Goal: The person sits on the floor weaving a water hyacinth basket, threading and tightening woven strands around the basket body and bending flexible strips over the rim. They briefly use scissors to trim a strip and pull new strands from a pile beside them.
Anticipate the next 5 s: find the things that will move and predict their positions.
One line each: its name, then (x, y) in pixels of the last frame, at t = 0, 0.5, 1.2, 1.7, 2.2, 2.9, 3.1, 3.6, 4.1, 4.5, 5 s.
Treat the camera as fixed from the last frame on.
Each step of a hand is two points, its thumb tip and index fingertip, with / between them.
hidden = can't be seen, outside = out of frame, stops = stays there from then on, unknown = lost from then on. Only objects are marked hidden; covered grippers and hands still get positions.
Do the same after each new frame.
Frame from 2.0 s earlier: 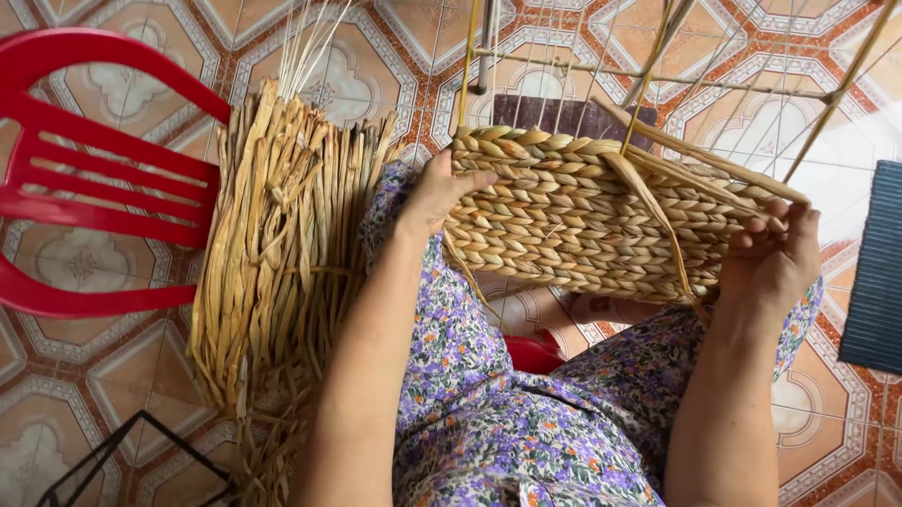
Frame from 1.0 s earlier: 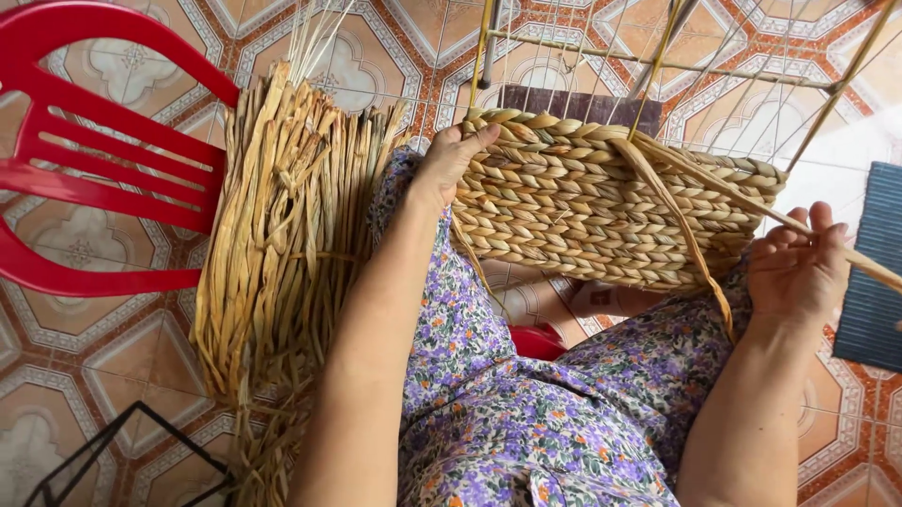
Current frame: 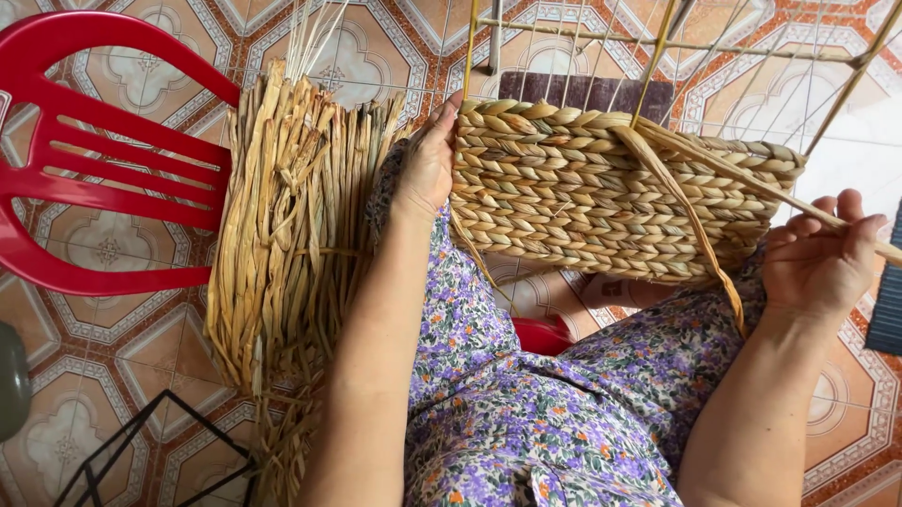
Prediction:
woven water hyacinth basket on wire frame: (617, 187) (616, 183) (627, 189) (609, 207) (619, 209) (602, 209) stops
dried water hyacinth weaving strand: (782, 197) (781, 197) (785, 200) (760, 207) (803, 125) (768, 23) (780, 136) (726, 158) hidden hidden hidden
left hand: (444, 107)/(465, 92) (478, 120)/(483, 106) (473, 120)/(476, 101) (612, 174)/(660, 131) (653, 131)/(651, 130) (641, 125)/(642, 122) (643, 125)/(642, 137) (655, 110)/(656, 121) (663, 137)/(652, 133) (668, 134)/(665, 133) (680, 126)/(677, 135)
right hand: (882, 228)/(844, 217) (872, 220)/(833, 209) (853, 213)/(805, 202) (714, 212)/(711, 200) (668, 137)/(669, 121) (775, 92)/(757, 100) (775, 109)/(757, 108) (713, 172)/(743, 177) (710, 136)/(709, 125) (786, 119)/(761, 120) (734, 181)/(745, 183)

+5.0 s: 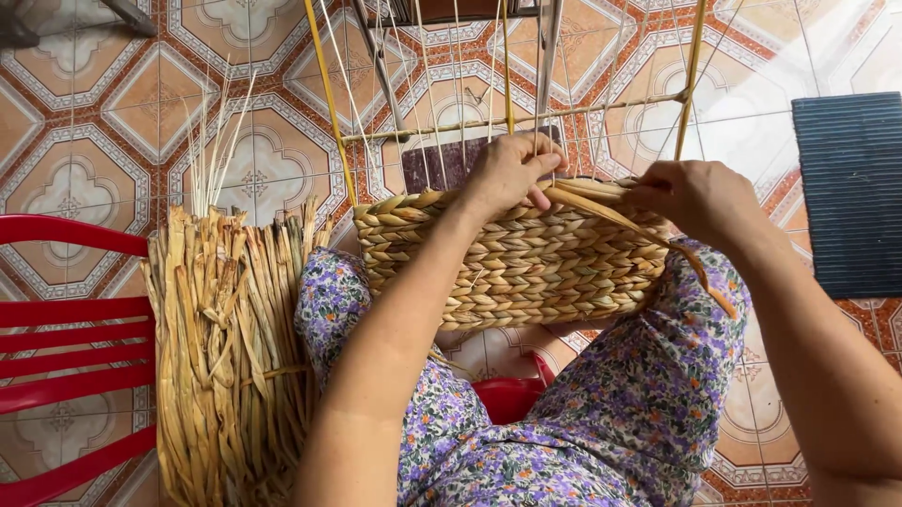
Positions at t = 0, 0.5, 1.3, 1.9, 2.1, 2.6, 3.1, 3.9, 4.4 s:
left hand: (558, 161)/(561, 168) (575, 195)/(574, 159) (568, 176)/(574, 174) (565, 146)/(543, 142) (578, 168)/(583, 141) (569, 172)/(574, 160) (593, 182)/(598, 174) (612, 190)/(607, 154) (599, 167)/(593, 165)
right hand: (625, 196)/(639, 191) (615, 198)/(618, 194) (610, 179)/(622, 149) (630, 229)/(635, 220) (662, 190)/(662, 179) (616, 139)/(607, 127) (657, 175)/(664, 140) (646, 204)/(647, 198) (626, 157)/(625, 153)

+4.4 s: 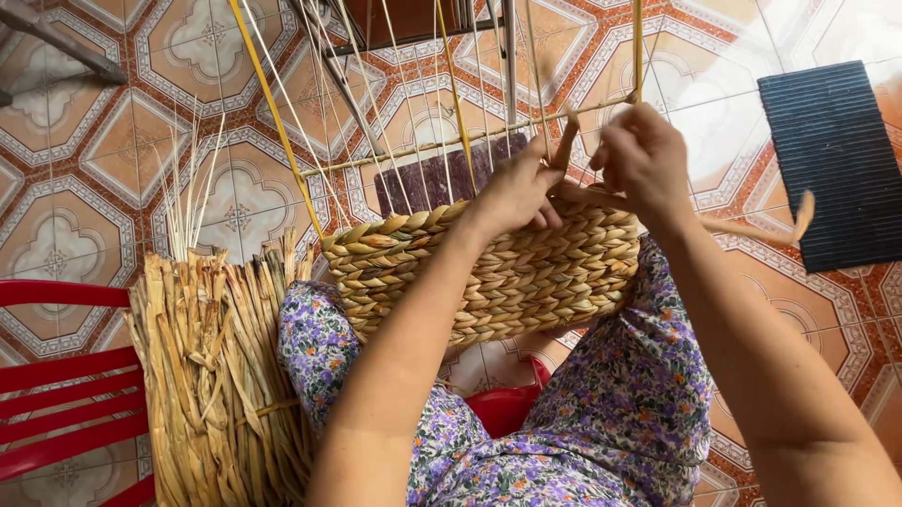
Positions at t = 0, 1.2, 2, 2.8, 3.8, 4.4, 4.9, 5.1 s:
left hand: (566, 166)/(561, 164) (602, 192)/(596, 171) (593, 163)/(597, 162) (596, 169)/(583, 114) (595, 158)/(596, 154) (604, 148)/(613, 149) (321, 261)/(307, 242) (334, 249)/(345, 228)
right hand: (590, 154)/(589, 150) (628, 179)/(635, 173) (646, 164)/(654, 140) (656, 187)/(655, 176) (630, 153)/(619, 163) (653, 179)/(664, 187) (643, 182)/(634, 168) (643, 182)/(633, 169)

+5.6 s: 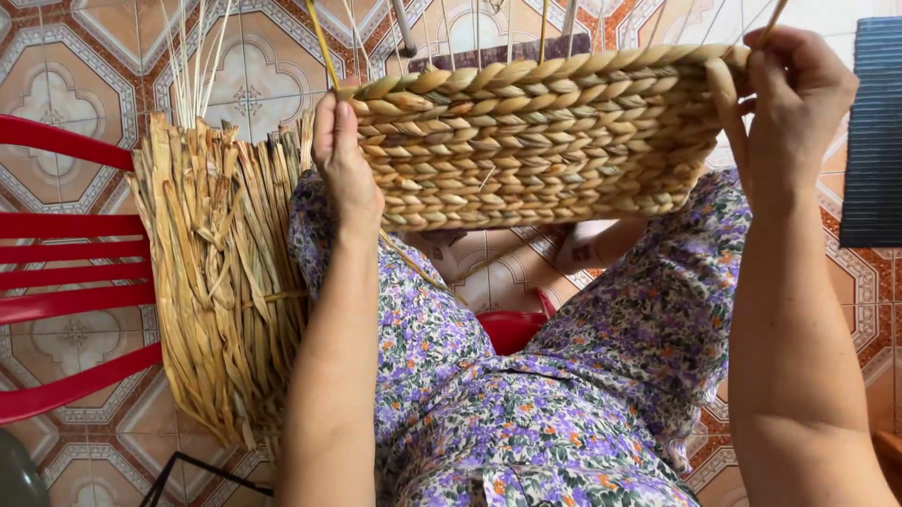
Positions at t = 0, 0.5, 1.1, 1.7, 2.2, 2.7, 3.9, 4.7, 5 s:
woven water hyacinth basket on wire frame: (538, 138) (513, 137) (519, 126) (512, 176) (488, 264) (428, 200) (555, 130) stops
long dried water hyacinth strand: hidden hidden hidden hidden hidden hidden hidden (190, 215) (174, 113)
red plastic stool: (510, 331) (510, 331) (510, 331) (510, 349) (510, 361) (488, 314) (531, 283) stops
left hand: (340, 105)/(353, 86) (351, 110)/(355, 92) (489, 202)/(495, 196) unknown
right hand: (751, 56)/(741, 51) (697, 66)/(699, 58) (704, 42)/(701, 33) (712, 124)/(707, 109) (665, 209)/(653, 200) (581, 103)/(574, 98) (761, 53)/(757, 52) (762, 58)/(757, 60) (824, 65)/(846, 46)

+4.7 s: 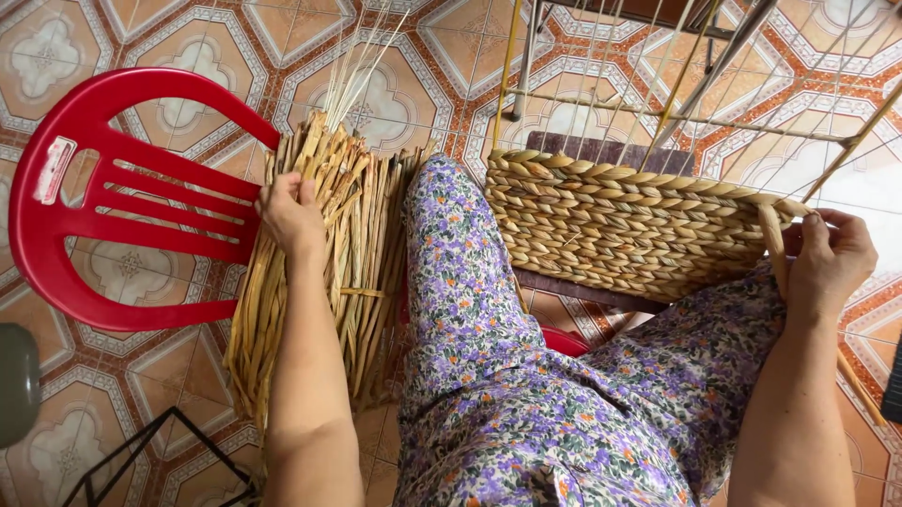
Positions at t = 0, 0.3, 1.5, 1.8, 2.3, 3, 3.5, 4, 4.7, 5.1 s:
woven water hyacinth basket on wire frame: (627, 223) (635, 223) (635, 223) (635, 223) (618, 224) (626, 231) (625, 231) (637, 227) (619, 230) (609, 229)
long dried water hyacinth strand: (293, 194) (372, 115) outside outside (805, 228) (866, 275) (798, 241) (870, 295) (846, 297) (826, 352)
left hand: (311, 185)/(300, 185) (379, 121)/(383, 106) (361, 186)/(343, 161) (702, 230)/(710, 219) (760, 211)/(761, 209) (778, 211)/(772, 197) (782, 216)/(778, 207) (791, 233)/(778, 223) (772, 202)/(770, 198) (787, 233)/(785, 226)
right hand: (816, 220)/(811, 221) (874, 240)/(895, 231) unknown

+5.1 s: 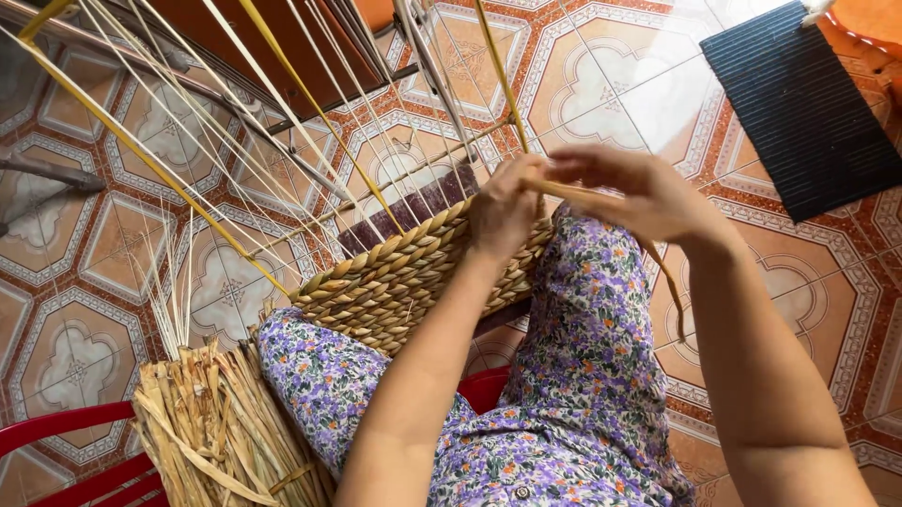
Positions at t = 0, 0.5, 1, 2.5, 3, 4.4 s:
dark metal scissors: hidden hidden hidden (660, 213) (581, 264) hidden
long dried water hyacinth strand: (648, 246) (612, 188) (712, 172) (616, 221) (656, 236) (702, 195)
left hand: (546, 175)/(545, 167) (532, 164)/(534, 159) (537, 170)/(535, 158) (544, 185)/(523, 174) (533, 191)/(526, 173) (543, 166)/(535, 155)
right hand: (575, 187)/(561, 160) (547, 147)/(541, 147) (532, 194)/(526, 200) (666, 269)/(687, 199) (590, 275)/(579, 254) (502, 182)/(482, 164)

